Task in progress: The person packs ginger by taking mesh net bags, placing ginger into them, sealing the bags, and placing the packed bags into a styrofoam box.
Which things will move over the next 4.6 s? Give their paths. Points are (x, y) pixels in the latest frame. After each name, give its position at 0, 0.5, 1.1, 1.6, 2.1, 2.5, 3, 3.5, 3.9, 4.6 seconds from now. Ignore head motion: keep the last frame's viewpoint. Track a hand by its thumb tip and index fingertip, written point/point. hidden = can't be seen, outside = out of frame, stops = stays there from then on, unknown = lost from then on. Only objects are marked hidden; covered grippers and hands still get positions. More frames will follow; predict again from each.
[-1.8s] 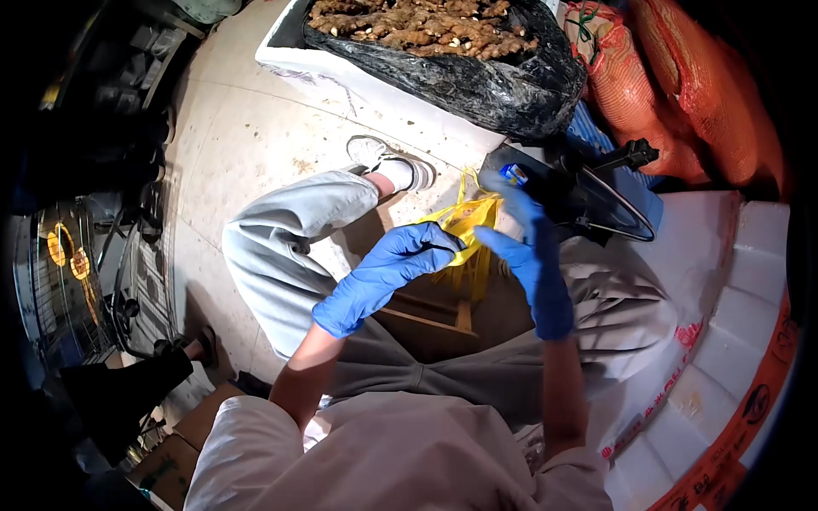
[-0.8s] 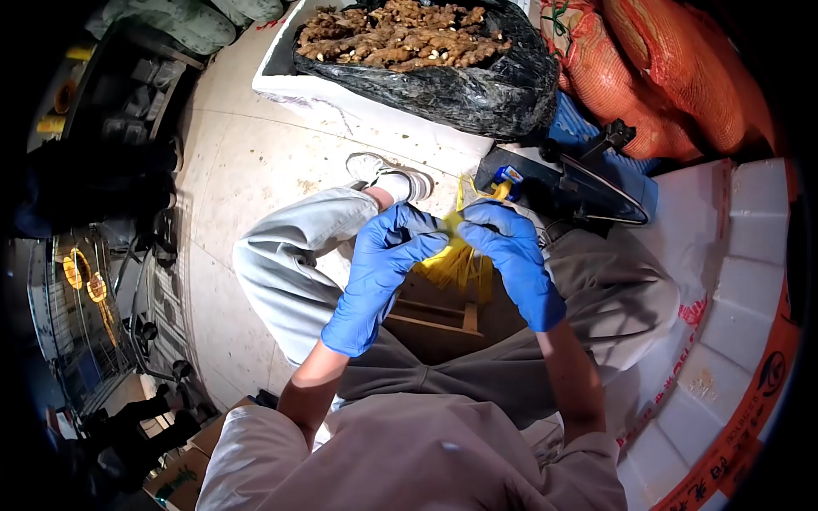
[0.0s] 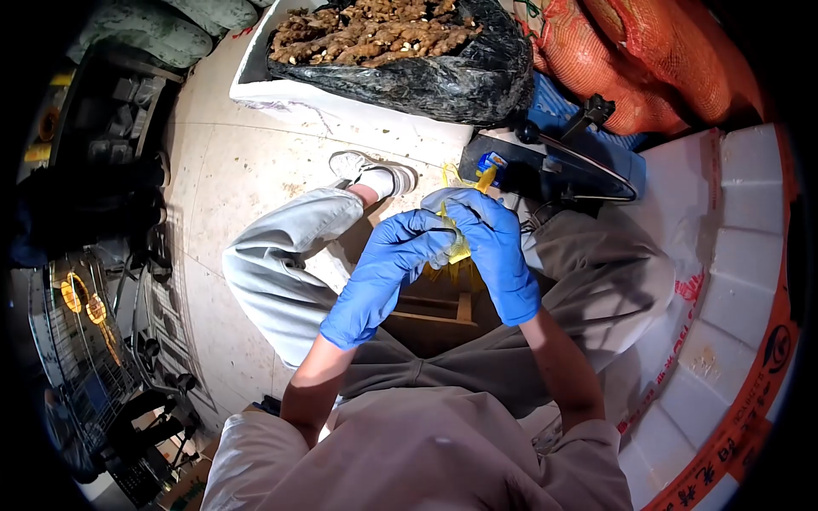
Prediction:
yellow mesh net bag: (452, 238) (429, 232) (422, 230) (422, 237) (424, 231) (421, 224) (450, 229) (450, 240) (445, 241) (417, 237)
left hand: (441, 237)/(443, 229) (408, 230)/(408, 218) (393, 234)/(398, 215) (415, 239)/(414, 226) (407, 228)/(406, 213) (406, 219)/(410, 212) (454, 262)/(446, 251) (441, 247)/(443, 233) (431, 243)/(436, 226) (406, 236)/(403, 230)
right hand: (447, 211)/(442, 198) (429, 232)/(435, 217) (431, 240)/(428, 226) (420, 242)/(432, 228) (437, 224)/(434, 215) (424, 224)/(427, 209) (462, 204)/(456, 204) (445, 217)/(444, 214) (438, 216)/(443, 206) (427, 235)/(437, 225)

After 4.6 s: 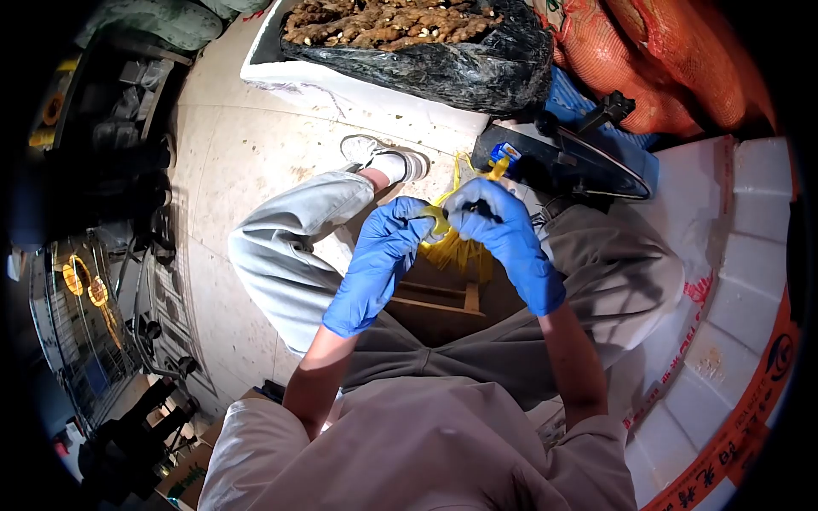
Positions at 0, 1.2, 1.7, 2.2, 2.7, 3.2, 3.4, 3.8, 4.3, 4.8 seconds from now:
yellow mesh net bag: (436, 222) (439, 225) (432, 210) (403, 230) (430, 219) (425, 226) (431, 227) (446, 221) (429, 223) (421, 225)
left hand: (425, 220)/(422, 214) (413, 223)/(407, 197) (378, 206)/(389, 201) (365, 204)/(351, 181) (400, 218)/(396, 196) (398, 206)/(405, 190) (410, 200)/(396, 181) (427, 205)/(430, 187) (404, 198)/(405, 181) (397, 186)/(391, 172)
right hand: (447, 221)/(457, 211) (449, 214)/(460, 192) (478, 182)/(459, 177) (439, 201)/(445, 194) (500, 166)/(483, 159) (465, 200)/(455, 199) (459, 199)/(445, 189) (469, 178)/(465, 170) (451, 194)/(449, 184) (433, 197)/(425, 186)

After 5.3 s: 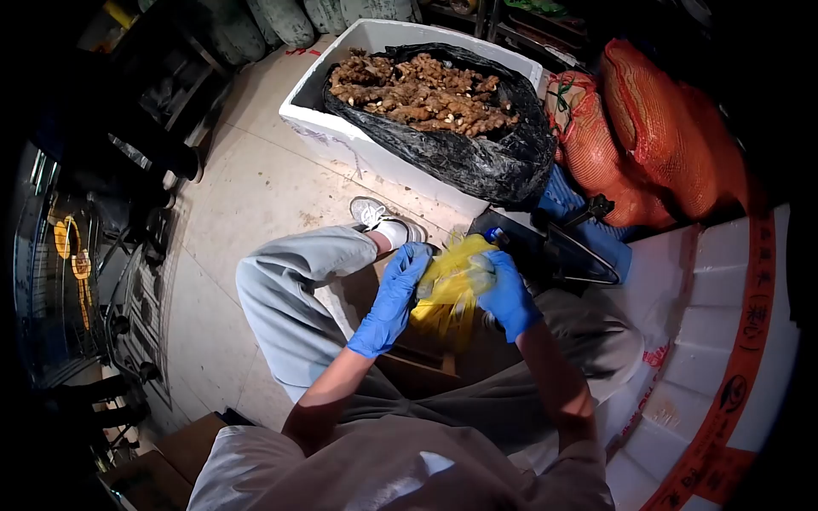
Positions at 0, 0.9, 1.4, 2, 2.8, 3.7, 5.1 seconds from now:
yellow mesh net bag: (452, 275) (459, 302) (460, 271) (375, 269) (337, 190) (368, 169) (336, 169)
left hand: (426, 259)/(427, 250) (448, 297)/(463, 271) (517, 223)/(522, 218) (393, 247)/(396, 237) (355, 174)/(363, 170) (386, 162)/(395, 161) (358, 153)/(363, 142)
right hand: (472, 271)/(467, 252) (456, 297)/(444, 281) (407, 349)/(391, 325) (444, 252)/(441, 263) (484, 54)/(497, 63) (486, 75)/(490, 79) (482, 68)/(487, 68)

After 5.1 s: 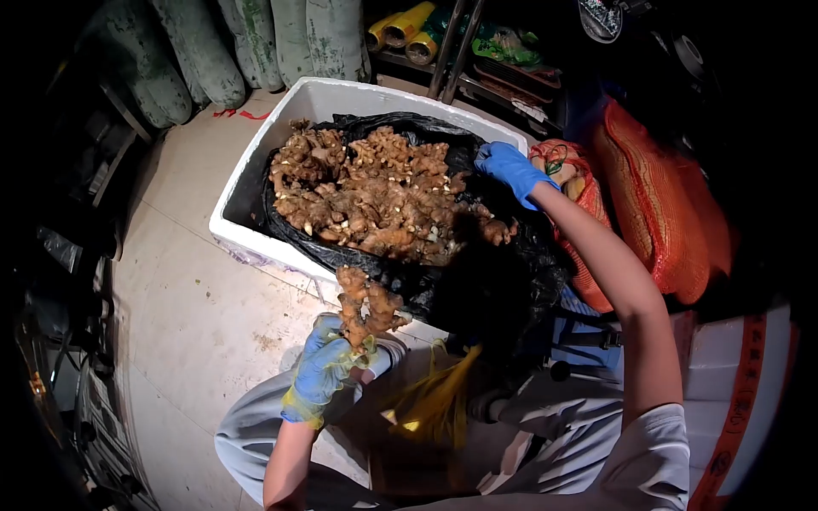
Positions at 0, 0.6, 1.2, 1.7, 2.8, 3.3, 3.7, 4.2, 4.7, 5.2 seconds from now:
yellow mesh net bag: (323, 372) (320, 350) (301, 378) (311, 489) outside (362, 486) (325, 410) (329, 364) (315, 412) outside
knobby ginger piece: (367, 304) (344, 305) (355, 290) (354, 452) (394, 478) (429, 439) (381, 385) (376, 346) (399, 427) outside
knobby ginger piece: hidden hidden (481, 209) (376, 456) (399, 440) (423, 415) (366, 366) (361, 329) (387, 407) outside
left hand: (348, 345)/(348, 321) (334, 331)/(334, 313) (317, 336)/(323, 312) (366, 489)/(342, 415) (354, 501)/(351, 457) (377, 450)/(378, 421) (329, 376)/(329, 362) (332, 332)/(337, 319) (353, 394)/(356, 383) (433, 481)/(457, 471)
right hand: (477, 166)/(480, 163) (457, 180)/(459, 177) (493, 189)/(481, 180) (368, 471)/(365, 419) (420, 436)/(428, 388) (441, 424)/(461, 390) (489, 161)/(483, 181) (428, 177)/(444, 178) (349, 264)/(346, 273) outside

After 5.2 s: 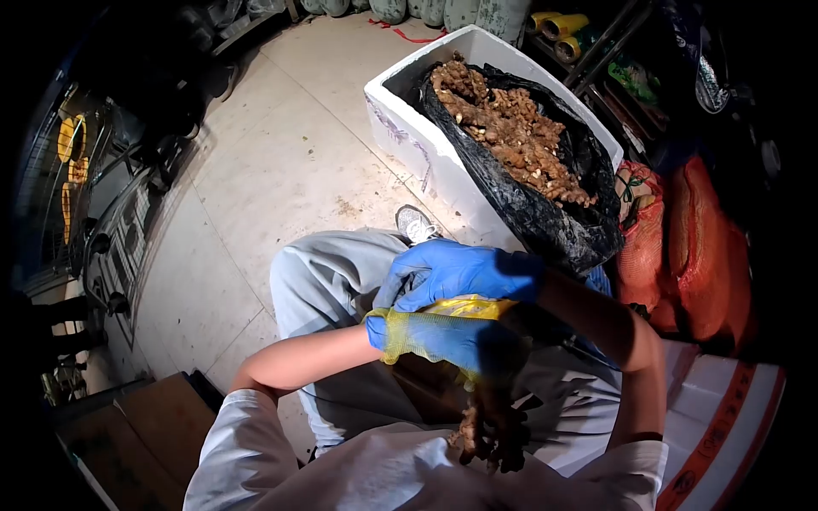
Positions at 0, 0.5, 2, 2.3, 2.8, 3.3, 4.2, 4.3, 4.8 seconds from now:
yellow mesh net bag: (441, 337) (446, 335) (525, 318) (581, 325) (557, 298) (623, 285) (590, 392) (576, 388) (555, 334)
knobby ginger piece: (488, 432) (488, 431) (518, 332) (569, 343) (527, 323) (548, 354) (580, 405) (570, 401) hidden
knobby ginger piece: (501, 415) (507, 414) (524, 321) (578, 335) (533, 313) (556, 346) (589, 399) (576, 397) hidden
left hand: (479, 337)/(501, 338) (488, 389)/(500, 367) (427, 284)/(427, 259) (571, 317)/(558, 278) (522, 282)/(517, 271) (612, 302)/(622, 232) (645, 379)/(675, 341) (592, 343)/(620, 333) (569, 315)/(567, 315)
right hand: (403, 308)/(386, 302) (453, 261)/(441, 272) (563, 279)/(552, 273) (623, 281)/(609, 270) (607, 251)/(601, 255) (692, 230)/(674, 233) (594, 350)/(574, 350) (580, 375)/(561, 378) (551, 329)/(550, 327)

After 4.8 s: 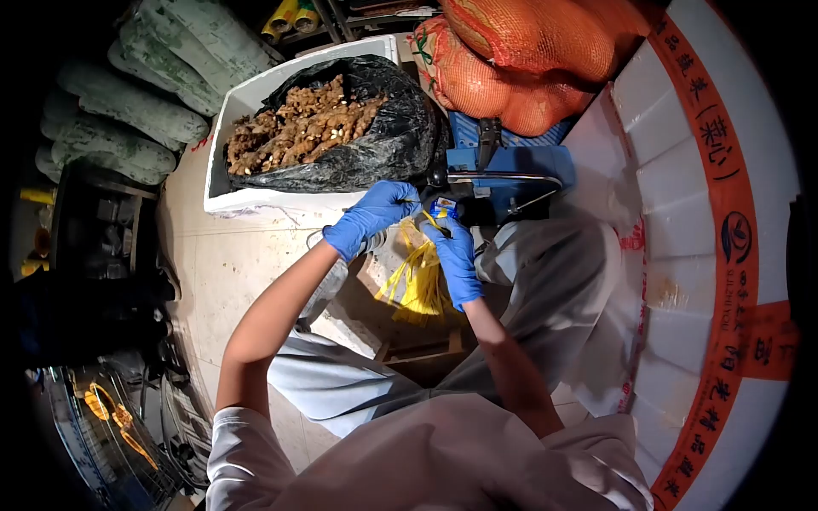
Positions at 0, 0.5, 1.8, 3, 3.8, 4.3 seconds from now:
yellow mesh net bag: (429, 230) (456, 196) (460, 186) (431, 284) hidden hidden
metal sealer lever with black knob: (504, 175) (504, 175) (446, 224) (502, 179) stops
left hand: (415, 206)/(415, 207) (462, 168)/(461, 170) (458, 162)/(462, 160) (462, 237)/(464, 236) unknown
right hand: (424, 229)/(429, 227) (455, 198)/(466, 198) (379, 216)/(381, 217) (440, 286)/(455, 247) unknown

